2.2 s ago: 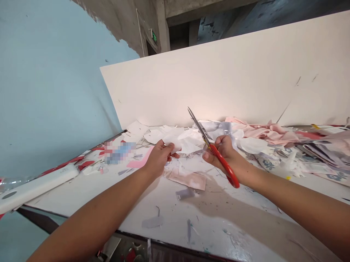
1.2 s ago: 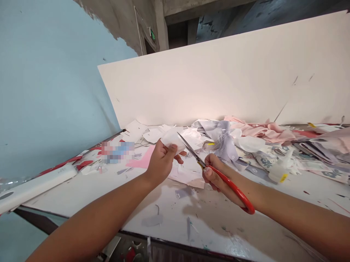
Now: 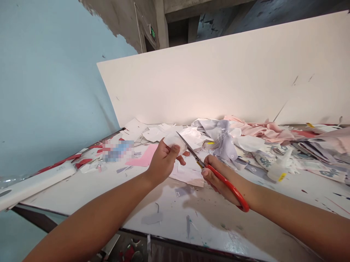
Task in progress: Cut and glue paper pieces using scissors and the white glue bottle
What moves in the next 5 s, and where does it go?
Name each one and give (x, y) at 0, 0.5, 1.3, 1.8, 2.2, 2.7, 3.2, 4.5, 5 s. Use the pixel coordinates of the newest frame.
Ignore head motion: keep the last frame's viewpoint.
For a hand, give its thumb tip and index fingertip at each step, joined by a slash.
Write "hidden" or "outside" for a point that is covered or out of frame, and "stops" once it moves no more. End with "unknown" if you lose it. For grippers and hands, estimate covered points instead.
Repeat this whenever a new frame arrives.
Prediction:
scissors with red and yellow handles: (207, 167) (207, 167) (206, 170) (210, 166) (215, 156) (211, 161) (180, 156) hidden (241, 138)
small white paper piece: (174, 140) (174, 141) (173, 142) (171, 141) (176, 150) (178, 150) (173, 155) (173, 139) (219, 145)
left hand: (180, 143)/(178, 144) (179, 143)/(177, 145) (175, 142)/(179, 151) (171, 141)/(176, 152) (177, 149)/(177, 154) (178, 150)/(180, 153) (174, 150)/(175, 151) (173, 138)/(176, 140) (224, 148)/(231, 150)
right hand: (201, 167)/(210, 173) (200, 168)/(210, 175) (199, 171)/(210, 174) (208, 167)/(211, 163) (206, 157)/(215, 154) (204, 163)/(211, 158) (181, 168)/(185, 154) unknown

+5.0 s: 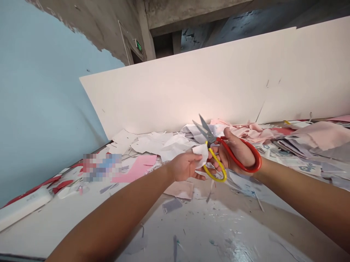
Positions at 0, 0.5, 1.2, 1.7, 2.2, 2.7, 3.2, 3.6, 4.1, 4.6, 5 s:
scissors with red and yellow handles: (220, 145) (230, 142) (231, 158) (232, 158) (226, 165) (220, 165) (226, 158) (219, 164) (221, 162) (216, 167) (212, 172)
small white paper piece: (201, 154) (197, 160) (205, 144) (201, 150) (185, 147) (200, 167) (202, 180) (197, 186) (202, 175) (178, 151) (177, 148)
left hand: (205, 157)/(212, 158) (197, 162)/(190, 162) (206, 141)/(203, 144) (201, 146)/(203, 151) (190, 147)/(187, 151) (197, 156)/(193, 163) (205, 168)/(197, 174) (207, 174)/(201, 178) (204, 179)/(198, 176) (180, 153)/(177, 156) (175, 149)/(173, 155)
right hand: (225, 128)/(210, 151) (223, 131)/(226, 141) (233, 144)/(230, 164) (229, 144)/(236, 167) (221, 161)/(222, 170) (209, 173)/(219, 163) (212, 161)/(219, 162) (210, 175)/(216, 165) (212, 171)/(216, 163) unknown

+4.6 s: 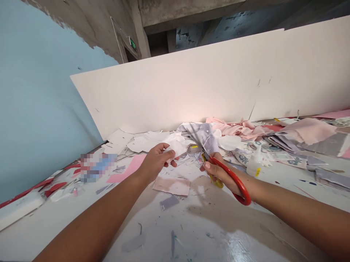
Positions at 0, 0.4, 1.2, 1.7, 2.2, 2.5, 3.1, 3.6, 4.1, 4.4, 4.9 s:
scissors with red and yellow handles: (210, 164) (206, 168) (208, 169) (207, 169) (208, 168) (208, 168) (213, 163) (210, 161) (215, 158) (208, 165) (207, 165)
small white paper piece: (174, 149) (172, 146) (176, 151) (175, 151) (175, 150) (175, 150) (177, 153) (191, 169) (193, 167) (193, 177) (190, 166)
left hand: (175, 151)/(173, 154) (171, 147)/(169, 153) (176, 152)/(175, 156) (175, 152)/(175, 156) (175, 152)/(175, 155) (174, 151)/(174, 155) (176, 152)/(175, 157) (194, 173)/(192, 173) (183, 164)/(181, 166) (190, 174)/(191, 165) (187, 161)/(183, 162)

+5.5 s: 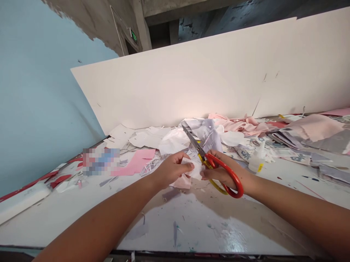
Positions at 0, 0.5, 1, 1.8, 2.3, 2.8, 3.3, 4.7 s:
scissors with red and yellow handles: (209, 159) (218, 156) (216, 159) (211, 163) (211, 163) (211, 163) (211, 164) hidden
small white paper piece: (193, 167) (179, 146) (177, 143) (180, 146) (179, 145) (179, 145) (178, 146) (193, 163)
left hand: (196, 165)/(191, 166) (179, 149)/(175, 152) (176, 143)/(171, 145) (180, 148)/(175, 150) (179, 147)/(174, 149) (178, 147)/(173, 150) (178, 147)/(173, 149) (198, 173)/(194, 161)
right hand: (204, 174)/(210, 166) (208, 161)/(213, 160) unknown

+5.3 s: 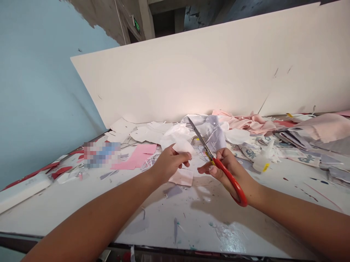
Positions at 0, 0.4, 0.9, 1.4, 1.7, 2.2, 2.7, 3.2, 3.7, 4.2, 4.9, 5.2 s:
scissors with red and yellow handles: (216, 162) (216, 162) (213, 167) (212, 166) (212, 167) (212, 166) (213, 167) (213, 169) (214, 162) (218, 170) (215, 167) (215, 167)
small white paper piece: (183, 148) (173, 137) (169, 136) (166, 136) (166, 135) (169, 137) (172, 137) (172, 138) (173, 139) (176, 141) (178, 150) (167, 164)
left hand: (192, 155)/(190, 158) (181, 144)/(178, 145) (176, 140)/(175, 142) (173, 138)/(172, 140) (172, 138)/(171, 140) (177, 140)/(176, 142) (180, 143)/(177, 143) (180, 142)/(177, 143) (178, 141)/(178, 144) (182, 145)/(179, 150) (176, 147)/(174, 149) (162, 165)/(161, 164)
right hand: (208, 165)/(218, 162) (207, 174)/(216, 160) (209, 180)/(215, 164) (207, 179)/(215, 161) (207, 178)/(214, 162) (204, 176)/(213, 163) (205, 171)/(216, 169) (205, 171)/(217, 170) (208, 164)/(219, 162) (218, 169)/(218, 165) (183, 150)/(187, 157) (176, 165)/(180, 168)

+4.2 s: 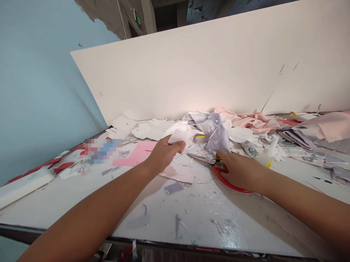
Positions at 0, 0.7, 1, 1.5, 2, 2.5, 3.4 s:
small white paper piece: (178, 138) (180, 147) (169, 161) (169, 167) (171, 165) (167, 166) (167, 166)
left hand: (184, 141)/(181, 147) (178, 144)/(176, 146) (163, 161)/(162, 161) (163, 167)/(161, 166) (162, 168)/(160, 167) (160, 162)/(158, 164) (155, 166)/(157, 169)
right hand: (220, 167)/(220, 163) (185, 147)/(189, 154) (178, 162)/(181, 165) (178, 169)/(183, 171) (180, 160)/(182, 161) (175, 170)/(176, 171) (175, 172)/(176, 171)

